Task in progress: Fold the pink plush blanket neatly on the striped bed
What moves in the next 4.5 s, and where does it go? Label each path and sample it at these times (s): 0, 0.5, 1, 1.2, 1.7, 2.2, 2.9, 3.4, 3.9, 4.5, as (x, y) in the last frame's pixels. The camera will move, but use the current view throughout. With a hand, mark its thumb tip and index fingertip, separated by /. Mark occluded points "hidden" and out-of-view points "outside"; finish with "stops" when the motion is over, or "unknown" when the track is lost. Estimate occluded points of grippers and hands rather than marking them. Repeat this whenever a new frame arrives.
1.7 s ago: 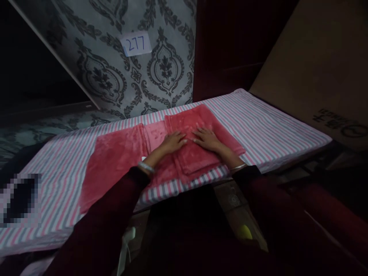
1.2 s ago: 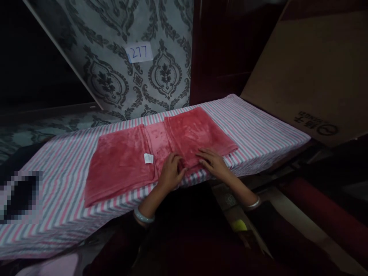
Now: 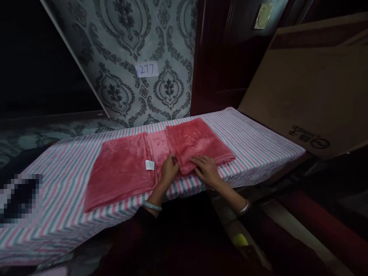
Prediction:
right hand: (194, 168)/(188, 160) (181, 168)/(178, 164) (173, 177)/(172, 161) (176, 174)/(171, 162) (174, 174)/(171, 164) (181, 162)/(176, 153) (192, 131)/(192, 125) (192, 132)/(192, 126) (193, 131)/(193, 125) (194, 152)/(194, 144)

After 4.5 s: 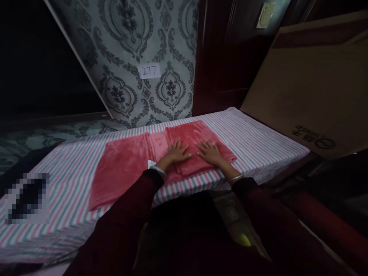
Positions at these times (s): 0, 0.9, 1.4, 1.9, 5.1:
pink plush blanket: (159, 157) (159, 157) (159, 157) (159, 157) (193, 144)
left hand: (191, 156)/(186, 145) (174, 141)/(176, 136) (177, 138)/(170, 132) (148, 145)/(147, 139) (175, 154)/(176, 153)
right hand: (196, 152)/(195, 144) (174, 161)/(171, 152) (174, 164)/(170, 154) (168, 165)/(165, 155) unknown

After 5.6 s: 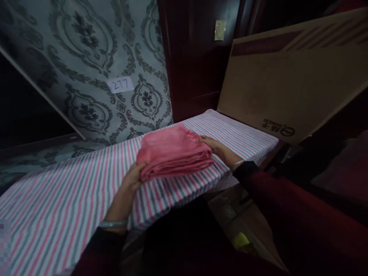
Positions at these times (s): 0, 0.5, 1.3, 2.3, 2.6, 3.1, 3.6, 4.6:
pink plush blanket: (174, 150) (140, 184) (131, 187) stops
right hand: (192, 143)/(191, 139) (180, 154)/(179, 151) (170, 177)/(171, 175) (140, 168)/(142, 155) (129, 164)/(133, 154) (134, 168)/(136, 159) (153, 167)/(154, 158) (167, 188)/(164, 177)

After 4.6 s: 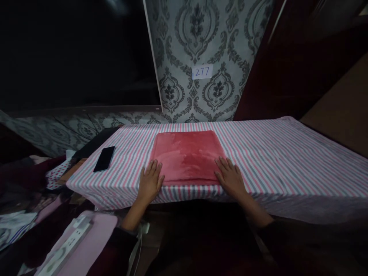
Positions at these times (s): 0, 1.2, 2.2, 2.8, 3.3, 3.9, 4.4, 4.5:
pink plush blanket: (186, 156) (186, 156) (186, 156) (187, 150) (193, 148) (190, 156) stops
left hand: (162, 175)/(160, 165) (164, 137)/(161, 136) (173, 177)/(168, 161) (148, 165)/(157, 155) (152, 108)/(153, 108) (180, 138)/(176, 135) (169, 138)/(165, 137) (166, 138)/(163, 137)
right hand: (216, 171)/(215, 161) (200, 136)/(201, 135) (202, 174)/(202, 159) (228, 163)/(219, 155) (223, 106)/(221, 104) (197, 136)/(198, 133) (201, 136)/(201, 133) (201, 137)/(202, 133)

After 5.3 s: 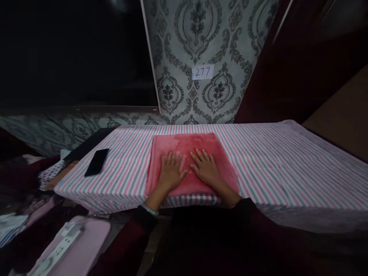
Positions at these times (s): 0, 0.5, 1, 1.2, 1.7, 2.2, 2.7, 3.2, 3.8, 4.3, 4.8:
pink plush blanket: (189, 162) (189, 162) (189, 162) (189, 162) (189, 162) (189, 162) (188, 162) (187, 145) (187, 161) stops
left hand: (186, 169)/(180, 155) (158, 169)/(157, 158) (191, 182)/(187, 167) (179, 183)/(173, 167) (159, 167)/(159, 156) (175, 142)/(170, 137) (161, 138)/(156, 140) (153, 116)/(147, 113) (144, 187)/(150, 182) (184, 162)/(179, 150) (171, 163)/(164, 151)
right hand: (192, 163)/(191, 153) (222, 165)/(222, 155) (193, 176)/(191, 164) (201, 177)/(200, 163) (220, 157)/(218, 147) (196, 142)/(197, 137) (206, 138)/(213, 135) unknown

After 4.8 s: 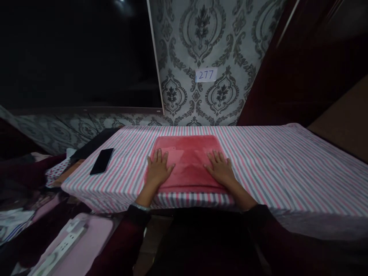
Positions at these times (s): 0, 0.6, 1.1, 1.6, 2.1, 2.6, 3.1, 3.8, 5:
left hand: (173, 164)/(167, 153) (175, 140)/(173, 131) (179, 143)/(177, 139) (162, 148)/(160, 142) (187, 174)/(186, 162) (161, 180)/(160, 168) (190, 189)/(191, 173) (152, 188)/(157, 176) (168, 144)/(163, 140)
right hand: (204, 165)/(206, 154) (197, 136)/(197, 130) (191, 143)/(190, 139) (215, 148)/(217, 143) (191, 172)/(189, 161) (214, 177)/(214, 166) (199, 186)/(194, 172) (220, 190)/(216, 177) (204, 145)/(206, 140)

